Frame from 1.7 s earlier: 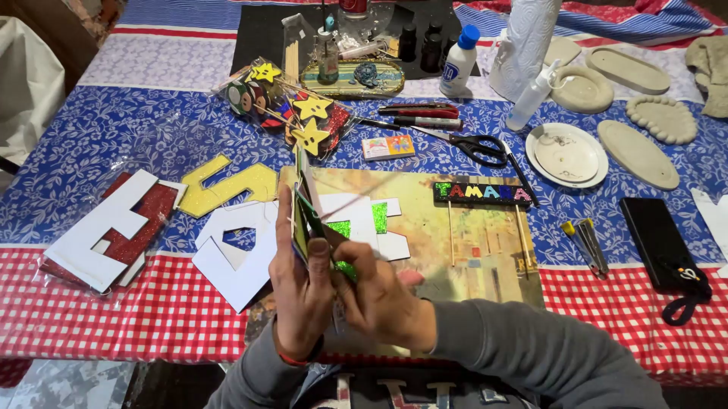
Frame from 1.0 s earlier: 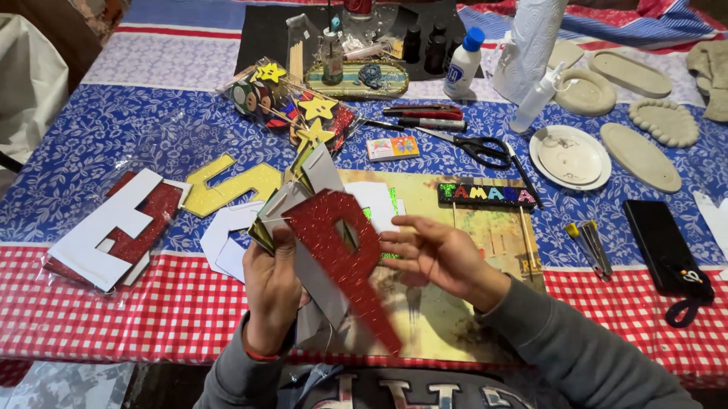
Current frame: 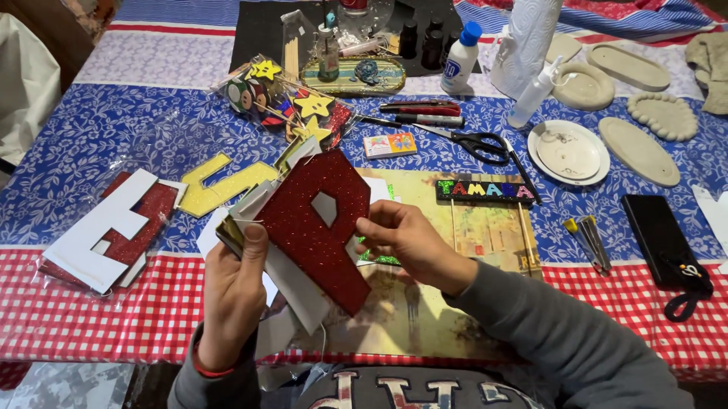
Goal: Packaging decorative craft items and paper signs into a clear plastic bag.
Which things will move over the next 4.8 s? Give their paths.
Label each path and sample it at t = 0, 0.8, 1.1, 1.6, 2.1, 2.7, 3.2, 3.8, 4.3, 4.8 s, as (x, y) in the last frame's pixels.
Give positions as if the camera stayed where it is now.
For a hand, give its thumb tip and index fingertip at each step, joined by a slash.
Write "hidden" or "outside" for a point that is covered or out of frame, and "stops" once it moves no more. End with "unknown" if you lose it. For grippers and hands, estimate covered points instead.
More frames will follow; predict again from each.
glitter letter banner on a string: (309, 233) (197, 247) (191, 262) (196, 249) (247, 216) (278, 213) (297, 209) (304, 221) (304, 214) (316, 214)
left hand: (254, 230)/(265, 257) (163, 254)/(159, 249) (127, 267)/(127, 243) (97, 238)/(122, 230) (166, 183)/(185, 167) (222, 193)/(221, 184) (296, 204)/(265, 151) (268, 185)/(251, 153) (228, 168)/(218, 159) (266, 184)/(268, 186)
right hand: (363, 223)/(363, 227) (341, 209)/(344, 191) (322, 222)/(315, 190) (474, 156)/(469, 146) (451, 166)/(445, 136) (334, 159)/(336, 158) (301, 195)/(304, 181) (378, 249)/(330, 168) (398, 202)/(355, 148) (399, 222)/(373, 215)

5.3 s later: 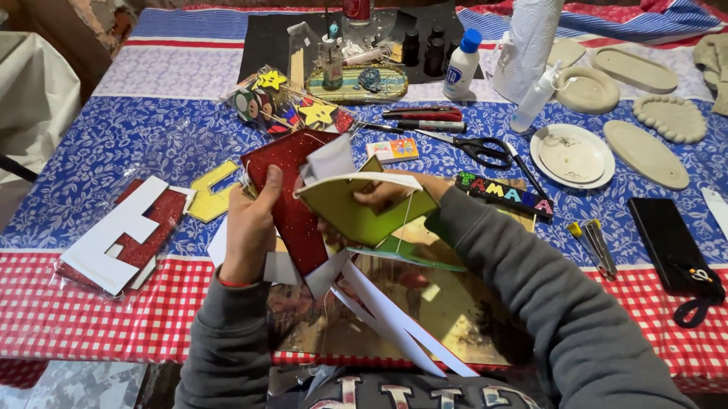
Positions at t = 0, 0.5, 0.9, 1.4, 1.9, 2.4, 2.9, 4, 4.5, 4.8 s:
glitter letter banner on a string: (328, 216) (329, 218) (323, 217) (332, 214) (331, 210) (324, 217) (318, 233) (313, 204) (322, 204) (323, 200)
left hand: (274, 167)/(288, 162) (269, 179)/(292, 167) (307, 194)/(307, 179) (304, 179)/(299, 162) (304, 184)/(300, 167) (288, 181)/(295, 167) (294, 192)/(302, 180) (283, 159)/(285, 165) (292, 162)/(302, 161) (299, 163)/(310, 165)
right hand: (362, 199)/(363, 198) (342, 209)/(354, 219) (358, 213)/(353, 222) (373, 252)/(373, 188) (366, 229)/(357, 145) (339, 243)/(352, 166) (333, 213)/(353, 178) (365, 253)/(353, 219) (354, 283)/(335, 242) (349, 268)/(328, 232)

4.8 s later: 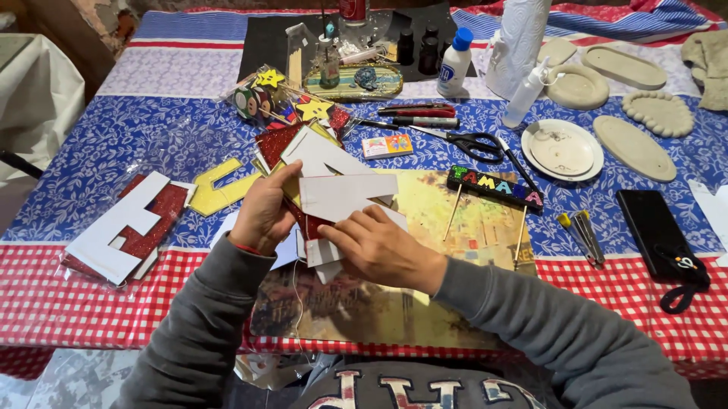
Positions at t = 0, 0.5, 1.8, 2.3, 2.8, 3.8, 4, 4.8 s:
glitter letter banner on a string: (318, 195) (325, 184) (347, 235) (342, 235) (363, 218) (362, 218) (362, 222) (361, 229)
left hand: (295, 161)/(306, 162) (304, 162)/(312, 172) (299, 164)/(317, 170) (274, 173)/(296, 198) (267, 180)/(305, 194) (292, 182)/(276, 154) (285, 256)/(263, 207) (228, 130)/(234, 111)
right hand: (345, 262)/(324, 226) (345, 226)/(334, 220) (299, 207)/(303, 210) (320, 183)/(317, 178) (360, 153)/(364, 158) (373, 173)/(373, 171) (378, 179)/(376, 156) (385, 234)/(387, 216)

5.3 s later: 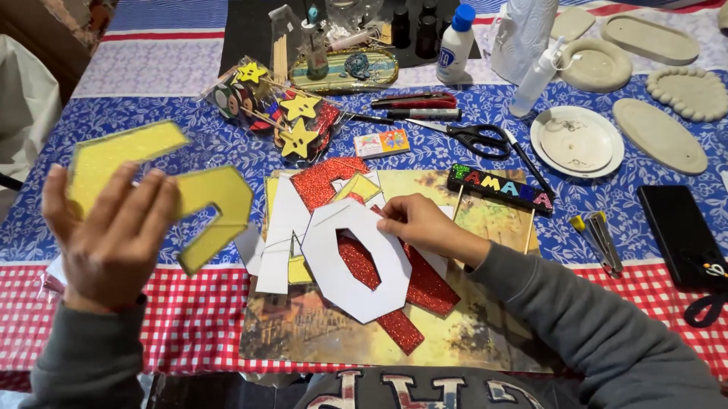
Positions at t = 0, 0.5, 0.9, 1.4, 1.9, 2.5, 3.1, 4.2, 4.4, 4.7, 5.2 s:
glitter letter banner on a string: (347, 244) (350, 238) (345, 248) (352, 238) (357, 235) (353, 242) (359, 236) (363, 242) stops
left hand: (172, 193)/(171, 183) (282, 168)/(287, 158) (319, 270)/(331, 264) (279, 249)/(275, 245) (286, 225)/(282, 220) (284, 289)/(275, 280) (309, 209)/(304, 203) (359, 242)/(355, 239) (346, 215)/(343, 221) (350, 246)/(346, 241) (332, 214)/(320, 219)
right hand: (381, 226)/(385, 227) (377, 197)/(382, 179) (347, 186)/(334, 188) (405, 169)/(386, 172) (420, 157)/(403, 159) (380, 217)/(373, 210) (402, 180)/(391, 176) (394, 190)/(387, 187) (390, 198)/(385, 196) (393, 194)/(387, 194) (391, 200)/(382, 200)

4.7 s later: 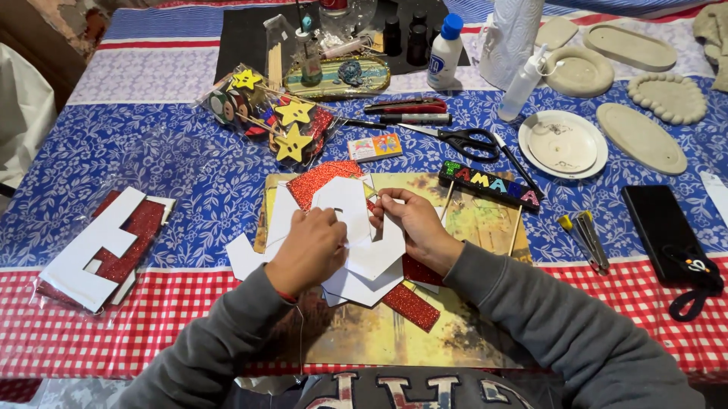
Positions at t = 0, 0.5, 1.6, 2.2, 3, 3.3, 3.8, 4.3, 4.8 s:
glitter letter banner on a string: (355, 244) (353, 243) (333, 242) (331, 244) (340, 253) (349, 264) (354, 268) (353, 269) (352, 262)
left hand: (343, 246)/(339, 241) (325, 214)/(313, 219) (316, 267)/(325, 255) (305, 274)/(315, 260) (285, 251)/(255, 240) (295, 263)/(279, 260) (303, 292)/(284, 263) (298, 284)/(275, 253) (321, 273)/(286, 240)
right hand: (385, 195)/(379, 195) (383, 201)/(375, 201) (382, 242)/(355, 269) (382, 321)/(382, 312) (344, 259)/(375, 206) (346, 252)/(362, 217) (354, 260)/(374, 218) (353, 269)/(368, 236) (364, 230)/(386, 212)

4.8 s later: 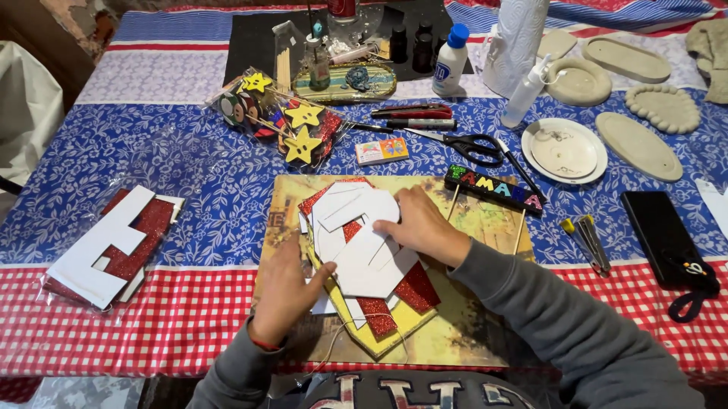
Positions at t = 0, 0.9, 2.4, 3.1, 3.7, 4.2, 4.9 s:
glitter letter banner on a string: (362, 256) (354, 181) (362, 201) (360, 199) (362, 202) (361, 196) (368, 233)
left hand: (332, 265)/(297, 232) (321, 200)/(311, 158) (368, 239)/(338, 189) (368, 232)/(357, 201) (364, 229)/(344, 197) (369, 230)/(362, 202) (353, 229)/(358, 212)
right hand: (374, 225)/(395, 207) (373, 199)/(387, 144) (406, 166)/(409, 152) (399, 175)/(394, 149) (382, 217)/(381, 194) (371, 218)/(373, 202) (479, 233)/(429, 225)

